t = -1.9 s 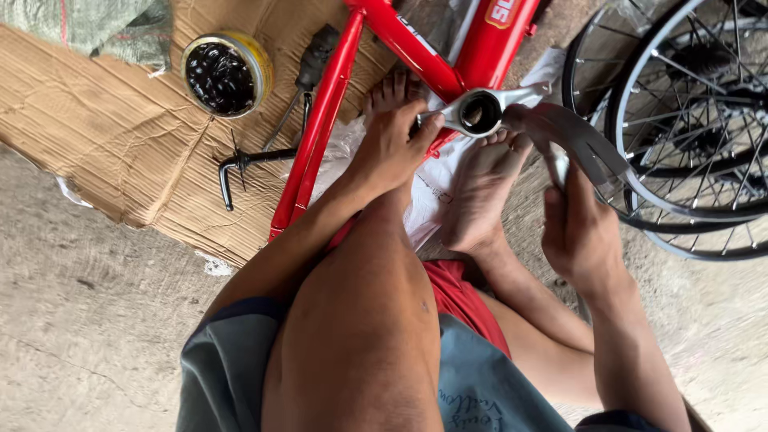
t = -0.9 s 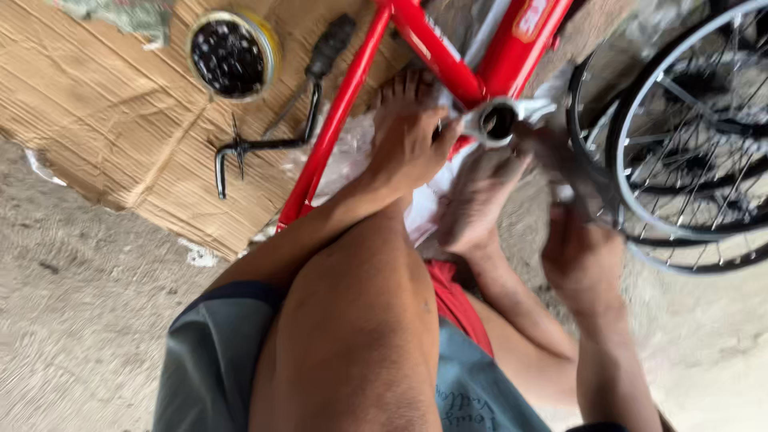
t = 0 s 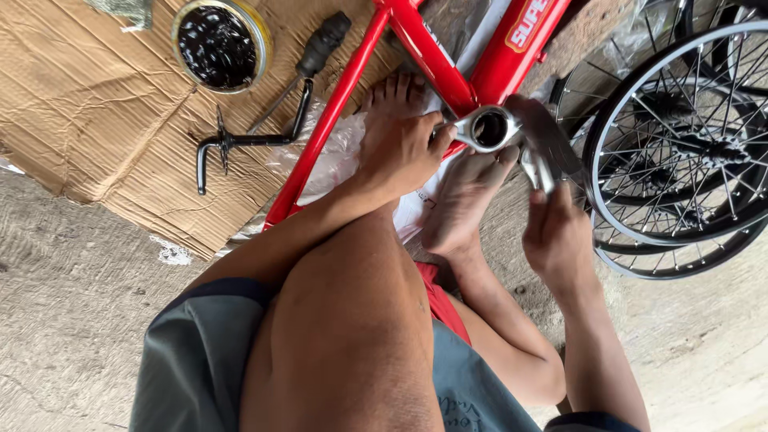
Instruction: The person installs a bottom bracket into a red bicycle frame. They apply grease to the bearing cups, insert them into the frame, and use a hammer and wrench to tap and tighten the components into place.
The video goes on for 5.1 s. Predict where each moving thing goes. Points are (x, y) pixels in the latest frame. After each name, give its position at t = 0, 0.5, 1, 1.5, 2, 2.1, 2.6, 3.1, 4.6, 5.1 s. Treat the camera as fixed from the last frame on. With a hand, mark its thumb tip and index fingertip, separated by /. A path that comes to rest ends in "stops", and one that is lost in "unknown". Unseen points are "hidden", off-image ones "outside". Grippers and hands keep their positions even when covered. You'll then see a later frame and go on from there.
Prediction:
claw hammer: (546, 178) (546, 162) (559, 211) (578, 218) (631, 232) (525, 184) (523, 182) (753, 284) (524, 239) (512, 238)
silver two-armed ring bracket: (510, 125) (509, 126) (514, 120) (516, 118) (516, 117) (471, 130) (469, 127) (522, 121) (510, 115) (508, 114)
black bearing cup: (488, 128) (488, 128) (488, 128) (488, 128) (488, 128) (488, 128) (488, 128) (488, 128) (461, 115) (470, 102)
left hand: (454, 129)/(440, 118) (456, 127)/(444, 115) (442, 136)/(424, 118) (445, 134)/(424, 129) (452, 152)/(429, 129) (453, 157)/(432, 119) (447, 164)/(439, 131) (456, 157)/(439, 106) (445, 137)/(453, 34) (454, 122)/(451, 15)
right hand: (552, 218)/(545, 214) (555, 195)/(554, 196) (547, 228)/(538, 230) (557, 243)/(548, 236) (567, 247)/(551, 246) (544, 213)/(542, 216) (543, 208)/(543, 201) (750, 294)/(695, 267) (518, 246)/(497, 255) (501, 243)/(486, 245)

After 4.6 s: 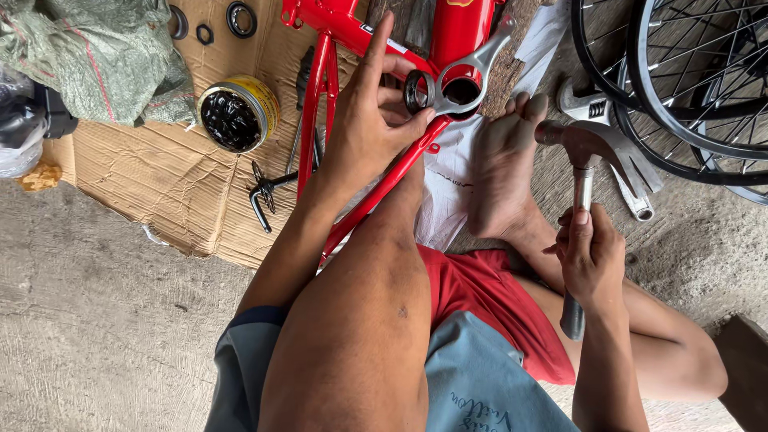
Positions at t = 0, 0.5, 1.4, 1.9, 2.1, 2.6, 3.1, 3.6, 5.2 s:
silver two-armed ring bracket: (482, 67) (479, 67) (478, 64) (478, 105) (483, 108) (487, 112) (488, 115) (480, 115) (479, 101)
black bearing cup: (419, 92) (416, 76) (437, 37) (441, 76) (455, 91) (467, 106) (461, 107) (455, 108) (453, 96)
left hand: (432, 116)/(382, 16) (429, 99)/(365, 1) (445, 78)/outside (446, 114)/outside (454, 120)/(476, 17) (451, 118)/(498, 34) (454, 103)/(499, 57) (453, 144)/(472, 92) (444, 119)/(456, 75)
right hand: (581, 208)/(564, 223) (570, 208)/(555, 213) (498, 38)/(530, 1) (507, 117)/(524, 80) (504, 118)/(525, 95) (504, 122)/(525, 97) (503, 123)/(526, 97) (497, 125)/(522, 95) (499, 98)/(520, 73)

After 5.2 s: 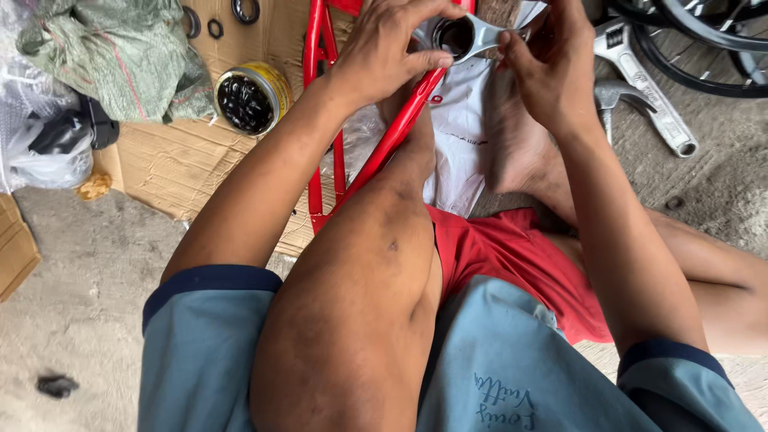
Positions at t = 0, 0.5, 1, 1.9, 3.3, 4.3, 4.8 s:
claw hammer: (607, 126) (607, 126) (607, 126) (607, 126) (607, 126) (607, 126) (577, 125)
adjustable wrench: (646, 90) (646, 90) (646, 90) (646, 90) (647, 104) (457, 88) (463, 80)
right hand: (503, 31)/outside (478, 16)/outside (450, 57)/(469, 14) outside (648, 141)/(675, 138) (457, 169)/(483, 131) (533, 171)/(567, 136)

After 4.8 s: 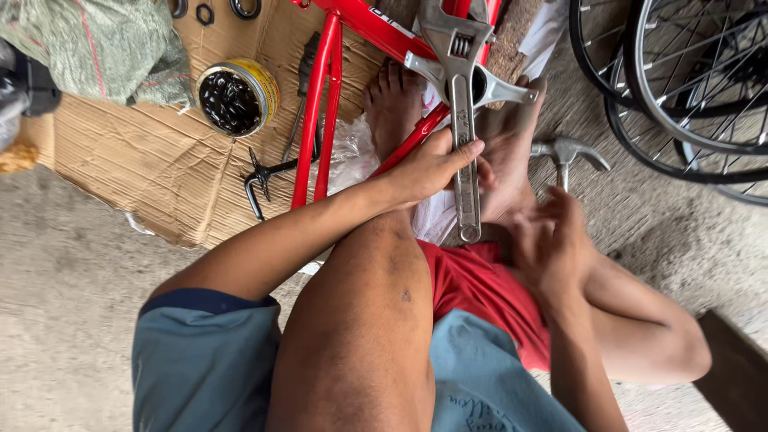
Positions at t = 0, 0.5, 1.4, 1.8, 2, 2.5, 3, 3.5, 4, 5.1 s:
claw hammer: (563, 182) (612, 204) outside (658, 56) outside (602, 80) (570, 80) (537, 74) (660, 88) (581, 86)
adjustable wrench: (462, 120) (467, 108) (486, 87) (488, 78) (489, 81) (459, 91) (474, 89) (471, 84) (473, 93) (478, 95)
left hand: (479, 146)/(478, 151) (496, 149)/(479, 167) (501, 152)/(494, 156) (502, 146)/(494, 147) (505, 143)/(494, 152) (497, 121)/(488, 137) (510, 113)/(507, 131) (504, 118)/(501, 136) (495, 130)/(486, 151) (508, 124)/(502, 141)
right hand: (512, 213)/(546, 186) (585, 221)/(589, 222) (715, 173)/(739, 133) (635, 140)/(648, 83) (705, 149)/outside (582, 142)/(602, 90) (568, 152)/(579, 105) (553, 155)/(547, 100) (627, 152)/(669, 80) (587, 171)/(585, 128)

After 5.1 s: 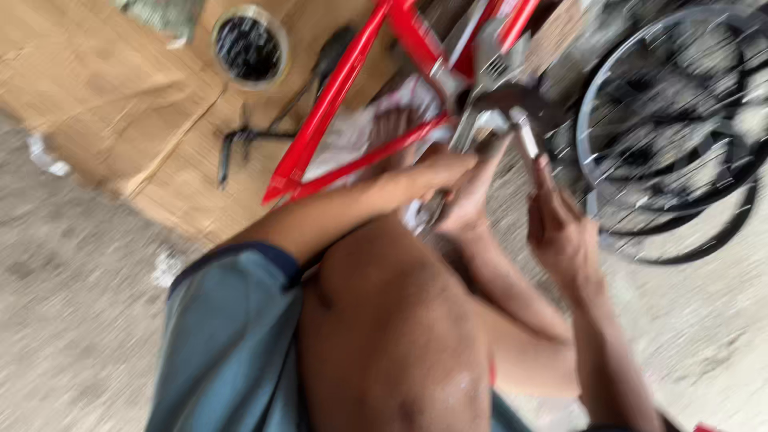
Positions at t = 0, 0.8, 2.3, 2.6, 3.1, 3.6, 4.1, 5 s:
claw hammer: (530, 146) (571, 179) (539, 160) (555, 163) (562, 167) (553, 174) (653, 197) (598, 179)
adjustable wrench: (464, 126) (488, 150) (471, 209) stops
red bicycle frame: (416, 42) (416, 42) (453, 63) (468, 66) (481, 67) (480, 61) (488, 64) (487, 65)
left hand: (479, 158)/(471, 171) (483, 182)/(462, 186) (404, 150)/(388, 123) (422, 141)/(408, 138) (430, 171)/(423, 161) (430, 166)/(430, 148) (433, 162)/(434, 146) (435, 168)/(436, 152)
right hand: (538, 202)/(546, 166) (554, 206)/(561, 204) (536, 193)/(544, 165) (545, 193)/(553, 173) (550, 200)/(558, 184) (545, 203)/(555, 184) (588, 236)/(564, 234) (578, 211)/(579, 213)

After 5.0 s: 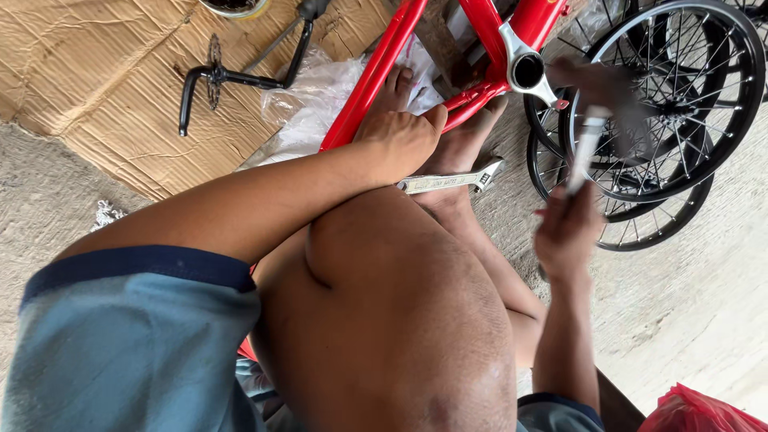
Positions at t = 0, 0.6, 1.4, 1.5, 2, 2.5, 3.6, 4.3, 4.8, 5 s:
claw hammer: (583, 156) (548, 157) (576, 136) (584, 145) (570, 161) (567, 174) (550, 150) (531, 171) (539, 173) (569, 176)
red bicycle frame: (486, 26) (491, 28) (480, 10) (481, 15) (483, 17) (488, 19) (486, 15) (484, 16) (481, 18) (474, 23)
left hand: (421, 133)/(423, 116) (417, 135)/(426, 109) (414, 143)/(422, 113) (418, 149)/(424, 117) (434, 150)/(423, 122) (433, 148)/(421, 130) (431, 146)/(422, 123) (427, 148)/(419, 125) (426, 146)/(419, 122) (414, 148)/(404, 132)
right hand: (561, 188)/(560, 190) (539, 187)/(543, 196) (564, 161)/(565, 162) (574, 166)/(573, 171) (559, 183)/(559, 190) (551, 194)/(549, 200) (543, 171)/(547, 182) (529, 194)/(533, 199) (531, 197)/(534, 202) (549, 195)/(548, 199)

